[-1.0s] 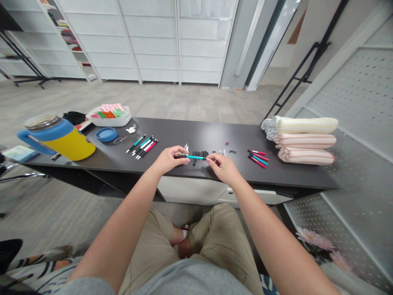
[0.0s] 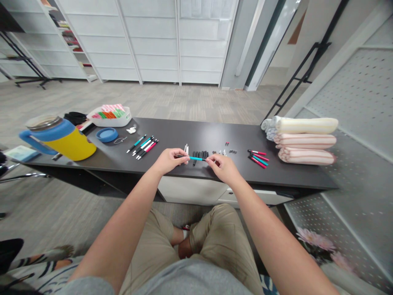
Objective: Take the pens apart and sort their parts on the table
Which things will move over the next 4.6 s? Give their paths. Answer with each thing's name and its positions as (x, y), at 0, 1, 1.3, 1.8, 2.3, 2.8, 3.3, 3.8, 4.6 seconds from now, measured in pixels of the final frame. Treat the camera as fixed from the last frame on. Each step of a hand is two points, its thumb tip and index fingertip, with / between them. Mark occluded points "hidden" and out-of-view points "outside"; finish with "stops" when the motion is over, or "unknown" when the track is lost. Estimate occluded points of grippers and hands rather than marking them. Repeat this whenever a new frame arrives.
right hand: (207, 160)/(207, 164) (206, 163)/(206, 161) (207, 161)/(206, 163) (209, 162)/(209, 161) (240, 144)/(236, 143) (234, 146)/(231, 145) (234, 137)/(234, 134) (199, 157)/(201, 167) (204, 155)/(203, 157)

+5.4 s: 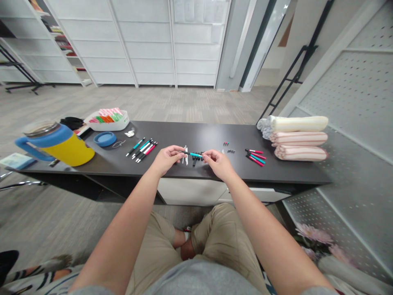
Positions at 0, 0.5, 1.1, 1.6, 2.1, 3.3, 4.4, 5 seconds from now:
teal pen barrel: (196, 155) (195, 156) (194, 156) (199, 162) (203, 162) stops
black pen grip section: (187, 152) (186, 154) (186, 154) (190, 159) (190, 158) (178, 150) hidden hidden
left hand: (186, 155)/(185, 150) (185, 154)/(185, 154) (186, 155)/(185, 154) (189, 158)/(187, 164) (188, 156)/(186, 160) (176, 147)/(175, 149) (185, 155)/(185, 155) (182, 152)/(182, 152)
right hand: (203, 156)/(202, 157) (203, 156)/(202, 157) (202, 157)/(202, 157) (198, 163)/(197, 163) (197, 162)/(196, 163) (201, 160)/(199, 162) stops

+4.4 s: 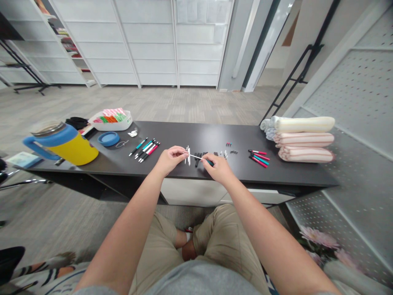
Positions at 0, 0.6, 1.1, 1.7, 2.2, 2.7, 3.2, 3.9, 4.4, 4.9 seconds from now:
teal pen barrel: (208, 161) (208, 162) (208, 162) (208, 163) (209, 160) (211, 158) (205, 141) (191, 142) (192, 149) (206, 158)
left hand: (188, 155)/(188, 155) (185, 152)/(185, 152) (179, 148)/(179, 150) (186, 154)/(185, 154) (188, 157)/(187, 157) (188, 157)/(187, 159) (183, 151)/(183, 151) (182, 149)/(183, 150) (183, 151)/(185, 153) (184, 152)/(188, 154)
right hand: (203, 161)/(201, 163) (204, 162)/(201, 164) (204, 162)/(201, 164) (202, 163)/(200, 165) (204, 160)/(201, 162) (204, 156)/(203, 159) (199, 142)/(202, 147) (188, 144)/(192, 145) (184, 151)/(183, 150) (199, 157)/(198, 157)

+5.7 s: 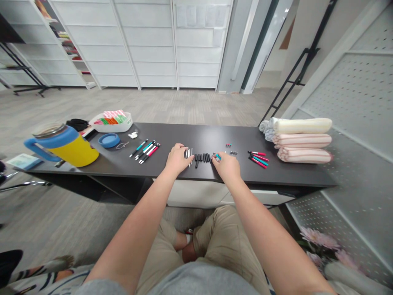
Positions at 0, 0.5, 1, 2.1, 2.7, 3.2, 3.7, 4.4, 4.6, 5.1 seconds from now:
teal pen barrel: (218, 157) (217, 154) (222, 154) hidden hidden (240, 157) (235, 158) (235, 161) (233, 161) (238, 152)
right hand: (214, 158)/(217, 159) (214, 155)/(217, 157) (216, 152)/(220, 154) (239, 164)/(239, 162) (242, 159)/(242, 158) (236, 160)/(236, 159) (230, 161)/(231, 161) (233, 164)/(236, 166) (235, 164)/(237, 165) (233, 157)/(233, 157)

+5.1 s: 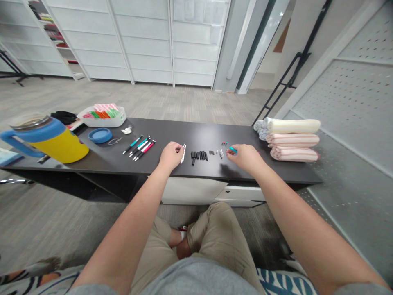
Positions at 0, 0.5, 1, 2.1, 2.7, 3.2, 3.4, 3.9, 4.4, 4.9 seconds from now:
teal pen barrel: (233, 150) (224, 148) (220, 146) (222, 141) (231, 153) (234, 154) (237, 152) (241, 156) (239, 155) (234, 154)
right hand: (229, 155)/(229, 155) (220, 152)/(221, 153) (222, 151)/(219, 147) (222, 148)/(221, 142) (230, 155)/(229, 154) (231, 157)/(234, 158) (234, 155)/(234, 153) (238, 160)/(242, 162) (237, 160)/(238, 161) (232, 160)/(230, 160)

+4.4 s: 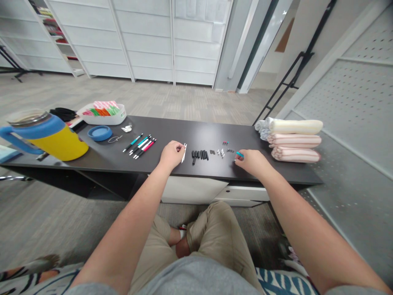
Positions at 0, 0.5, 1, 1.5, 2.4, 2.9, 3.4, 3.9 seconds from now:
teal pen barrel: (240, 155) (235, 154) (231, 153) (232, 154) (231, 153) (222, 157) (256, 160) (255, 162)
left hand: (184, 148)/(185, 151) (184, 148)/(184, 151) (184, 148)/(185, 151) (184, 148)/(185, 151) (181, 147)/(185, 148) (178, 144)/(180, 141) stops
right hand: (238, 160)/(239, 161) (233, 160)/(231, 160) (229, 160)/(228, 158) (228, 160)/(230, 160) (223, 154)/(227, 158) (219, 159)/(216, 157) (251, 160)/(252, 162) (255, 164)/(257, 164)

